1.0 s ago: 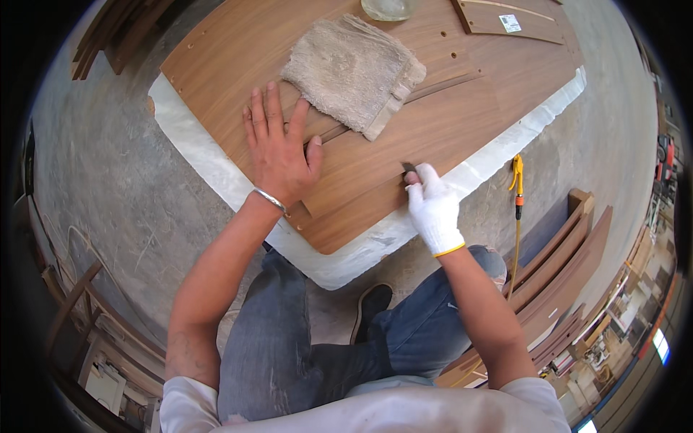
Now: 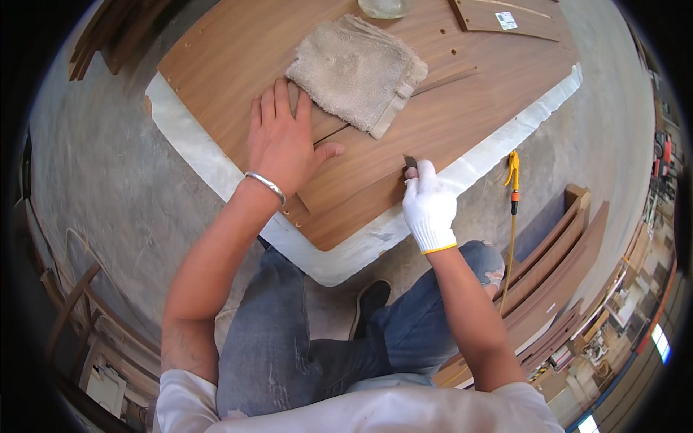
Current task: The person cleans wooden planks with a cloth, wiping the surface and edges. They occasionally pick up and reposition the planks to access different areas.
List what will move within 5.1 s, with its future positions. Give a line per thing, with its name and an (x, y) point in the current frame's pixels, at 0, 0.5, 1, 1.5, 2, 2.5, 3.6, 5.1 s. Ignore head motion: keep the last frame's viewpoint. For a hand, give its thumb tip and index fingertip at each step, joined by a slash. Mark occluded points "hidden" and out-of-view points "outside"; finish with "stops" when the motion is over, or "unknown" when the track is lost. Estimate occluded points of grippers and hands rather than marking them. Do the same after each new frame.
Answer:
small metal scraper knife: (412, 166) (369, 183) (348, 194) (369, 186) (365, 187) (344, 198) (410, 168) (357, 187)
right hand: (406, 172)/(409, 174) (370, 191)/(378, 193) (352, 202)/(361, 202) (364, 197)/(372, 196) (360, 198)/(368, 198) (340, 211)/(350, 210) (406, 181)/(405, 180) (356, 196)/(366, 197)

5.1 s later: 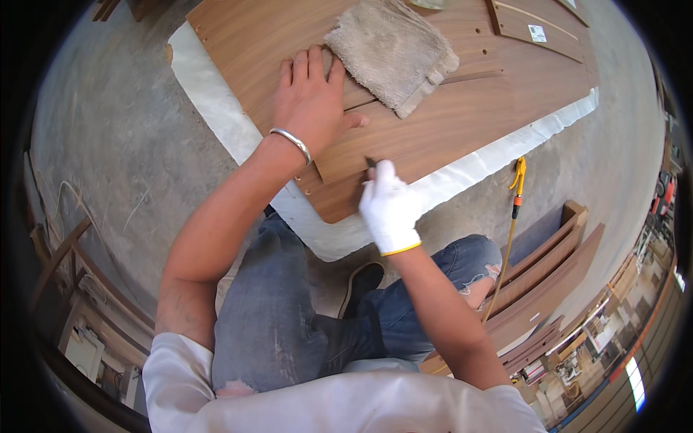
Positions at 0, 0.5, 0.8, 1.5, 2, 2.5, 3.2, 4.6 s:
small metal scraper knife: (371, 165) (354, 171) (391, 159) (335, 179) (347, 185) (360, 192) (370, 166) (414, 200)
left hand: (362, 114)/(333, 57) (364, 115)/(336, 57) (363, 114)/(336, 56) (366, 113)/(338, 57) (365, 113)/(338, 56) (321, 152)/(307, 142) (324, 186)/(320, 196) (345, 138)/(349, 92)
right hand: (369, 173)/(379, 176) (353, 182)/(364, 183) (382, 170)/(390, 172) (341, 186)/(352, 189) (344, 194)/(353, 194) (367, 197)/(373, 198) (375, 176)/(378, 179) (393, 89)/(401, 49)

